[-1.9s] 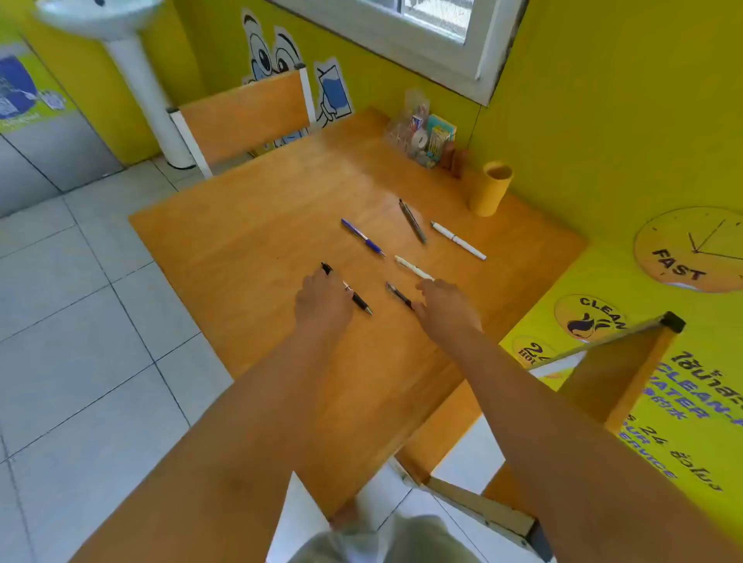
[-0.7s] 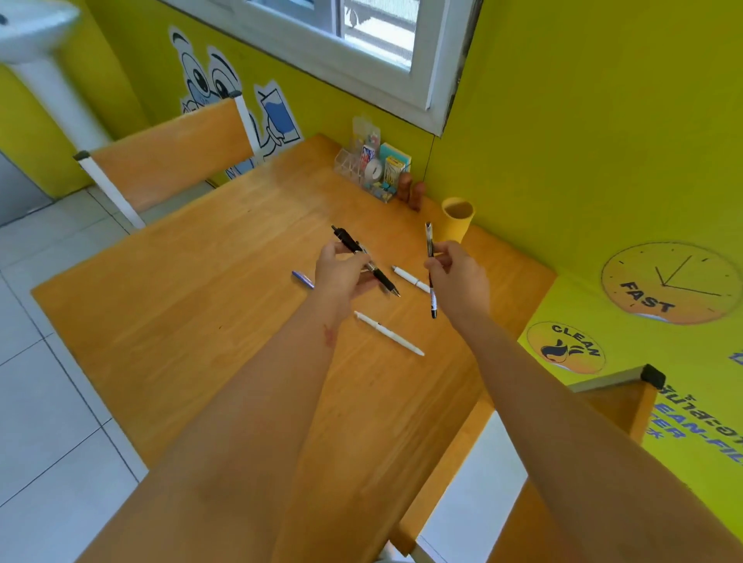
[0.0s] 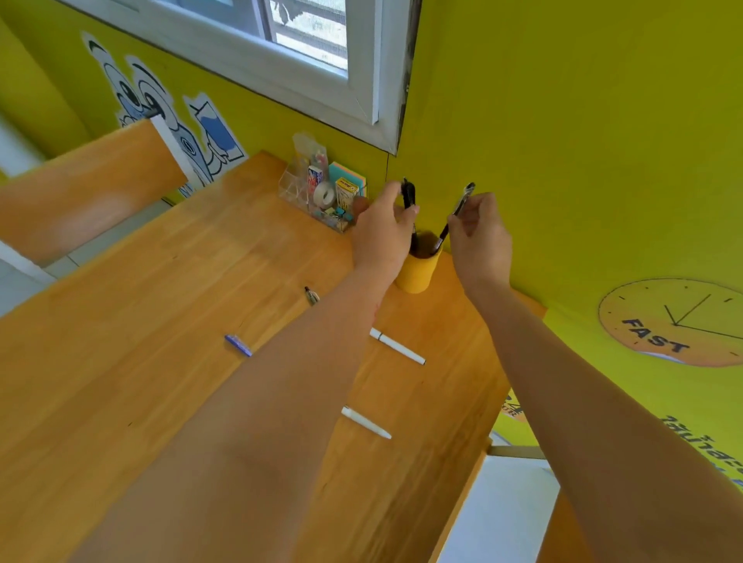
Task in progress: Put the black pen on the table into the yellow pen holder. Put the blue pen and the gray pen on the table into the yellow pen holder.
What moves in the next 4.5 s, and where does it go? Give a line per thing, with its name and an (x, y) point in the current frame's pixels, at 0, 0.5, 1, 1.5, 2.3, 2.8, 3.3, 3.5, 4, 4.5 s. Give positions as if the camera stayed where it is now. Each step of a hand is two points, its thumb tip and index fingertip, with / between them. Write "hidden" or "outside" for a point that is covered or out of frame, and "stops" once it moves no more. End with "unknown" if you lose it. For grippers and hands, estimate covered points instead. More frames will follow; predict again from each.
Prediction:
black and silver pen: (454, 217) (417, 223) stops
blue pen: (241, 346) (241, 346) (241, 346) (251, 354) (303, 348) (357, 279) (395, 219) (396, 215) (406, 225) (406, 225)
gray pen: (312, 296) (312, 296) (312, 296) (320, 312) (367, 323) (438, 228) (453, 194) (435, 205) (440, 233) (440, 233)
white capped pen: (397, 346) (397, 346) (397, 346) (397, 346) (367, 320) (421, 261) (435, 215) (425, 222) (437, 218) (437, 218)
left hand: (415, 202)/(402, 193) (370, 236)/(365, 237) (252, 350)/(235, 342) (253, 347)/(234, 352) (301, 350)/(301, 342) (352, 270)/(351, 270) (393, 211)/(384, 212) (396, 214)/(390, 215) (362, 268)/(348, 249) (286, 423)/(262, 389)
right hand: (454, 216)/(465, 211) (445, 243)/(450, 233) (336, 322)/(339, 310) (329, 318)/(340, 312) (399, 340)/(392, 328) (426, 259)/(437, 257) (436, 216)/(450, 215) (424, 233)/(438, 226) (436, 254)/(475, 229) (342, 399)/(361, 363)

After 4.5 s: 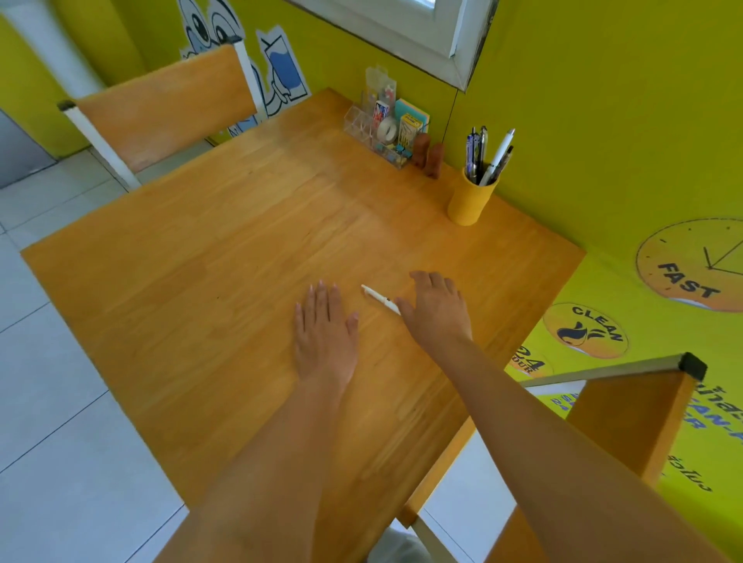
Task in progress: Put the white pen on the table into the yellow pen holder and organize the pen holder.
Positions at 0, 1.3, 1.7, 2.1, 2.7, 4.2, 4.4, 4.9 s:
black pen: (475, 159) (475, 159) (475, 159) (475, 159) (486, 151) (482, 144) stops
black and silver pen: (482, 156) (482, 156) (482, 156) (482, 156) (495, 147) (491, 139) stops
blue pen: (469, 159) (469, 159) (469, 159) (469, 159) (482, 154) stops
gray pen: (499, 167) (499, 167) (499, 167) (501, 162) (505, 153) (498, 155) (504, 155) (501, 161)
off-white click pen: (388, 303) (530, 141) (505, 165) (500, 152) (487, 170) (481, 159) (486, 159) (482, 164)
left hand: (349, 311)/(328, 283) (468, 212)/(437, 175) (484, 206)/(451, 164) (484, 196)/(468, 178) stops
right hand: (399, 296)/(416, 270) (519, 146)/(533, 145) (488, 169)/(515, 166) (462, 147)/(510, 125) (480, 136)/(490, 136) (467, 146)/(484, 154) (475, 150)/(489, 158) (486, 164)/(495, 153)

